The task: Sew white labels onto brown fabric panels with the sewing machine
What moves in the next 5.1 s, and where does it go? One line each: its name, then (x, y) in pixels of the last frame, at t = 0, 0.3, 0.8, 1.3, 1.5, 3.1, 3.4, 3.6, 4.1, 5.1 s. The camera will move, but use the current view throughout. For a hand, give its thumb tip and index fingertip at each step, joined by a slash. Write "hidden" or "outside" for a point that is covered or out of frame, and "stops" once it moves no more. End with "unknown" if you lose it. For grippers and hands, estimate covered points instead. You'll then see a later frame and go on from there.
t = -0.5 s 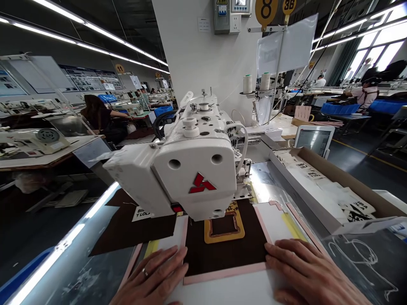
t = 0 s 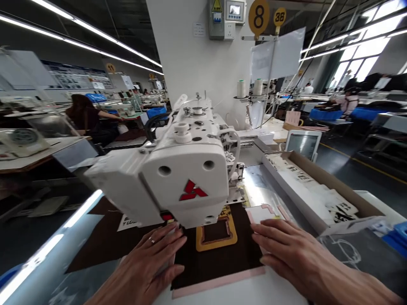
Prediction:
white BIMBA Y LOLA label: hidden hidden hidden hidden hidden hidden (343, 193) (355, 185) (252, 269) (223, 293)
right hand: (265, 258)/(251, 240) (256, 254)/(243, 230) (259, 258)/(246, 234) (260, 256)/(246, 234) (261, 254)/(247, 234) (335, 193)/(330, 183) (342, 185)/(339, 179) (352, 176)/(353, 174) (252, 259)/(254, 262) (239, 304)/(236, 300)

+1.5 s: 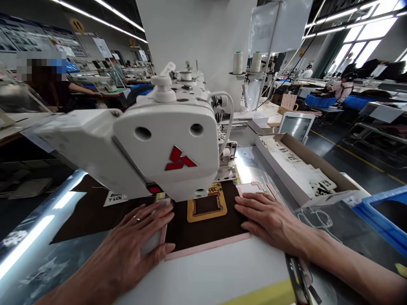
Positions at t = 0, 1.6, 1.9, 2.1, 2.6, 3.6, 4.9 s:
white BIMBA Y LOLA label: hidden hidden (323, 172) (334, 164) (236, 236) (209, 257) (211, 247)
right hand: (245, 225)/(234, 208) (316, 172)/(313, 163) (323, 165)/(322, 160) (333, 157)/(335, 155) (237, 227)/(238, 229) (223, 265)/(220, 261) (214, 238)/(221, 249)

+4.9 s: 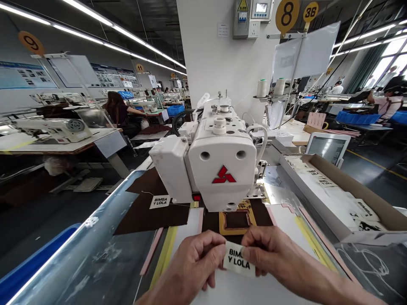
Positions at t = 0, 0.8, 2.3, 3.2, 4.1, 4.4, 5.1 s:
white BIMBA Y LOLA label: (240, 259) (236, 218) (229, 220) stops
left hand: (226, 245)/(227, 256) (223, 237)/(230, 224) (218, 237)/(230, 228) (214, 240)/(227, 232) (214, 237)/(226, 231) (215, 238)/(227, 232) (215, 240)/(227, 235)
right hand: (244, 251)/(250, 263) (240, 214)/(239, 216) (236, 239)/(231, 233) (235, 243)/(228, 230) stops

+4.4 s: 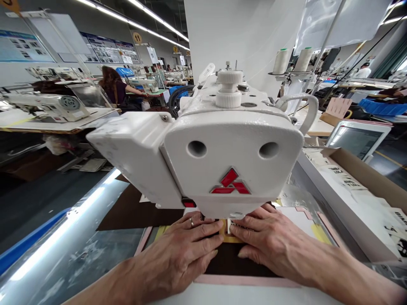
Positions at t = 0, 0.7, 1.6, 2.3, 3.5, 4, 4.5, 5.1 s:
white BIMBA Y LOLA label: (230, 225) (230, 227) (229, 219) (223, 223) (218, 225) stops
left hand: (212, 250)/(228, 240) (212, 252)/(228, 243) (206, 239)/(224, 227) (183, 258)/(205, 243) (216, 250)/(230, 234) (214, 250)/(229, 232) (212, 249)/(231, 234) (212, 251)/(230, 235)
right hand: (237, 254)/(231, 238) (239, 255)/(230, 238) (239, 231)/(234, 225) (252, 254)/(237, 225) (236, 257)/(228, 233) (234, 254)/(229, 239) (240, 240)/(230, 236) (231, 252)/(228, 240)

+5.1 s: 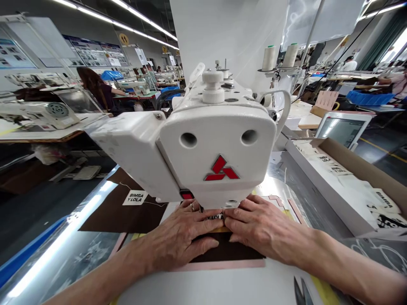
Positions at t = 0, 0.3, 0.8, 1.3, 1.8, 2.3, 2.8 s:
right hand: (229, 239)/(226, 229) (228, 239)/(230, 230) (276, 255)/(263, 240) (271, 257)/(260, 243) stops

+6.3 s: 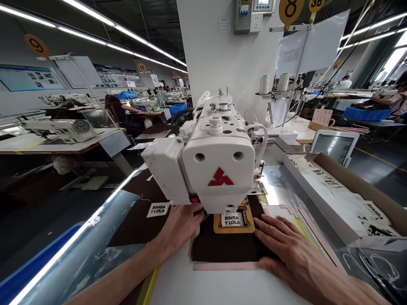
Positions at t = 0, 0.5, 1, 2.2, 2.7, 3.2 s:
white BIMBA Y LOLA label: (231, 219) (229, 217) (229, 217) (234, 232) stops
brown fabric panel: (229, 236) (230, 233) (231, 233) (237, 241) stops
left hand: (209, 212)/(203, 211) (198, 207)/(189, 218) (197, 212)/(194, 222) unknown
right hand: (258, 260)/(250, 229) (264, 271)/(253, 239) (260, 255)/(252, 227) (263, 188)/(246, 165) (258, 157)/(240, 149) (249, 199)/(253, 218)

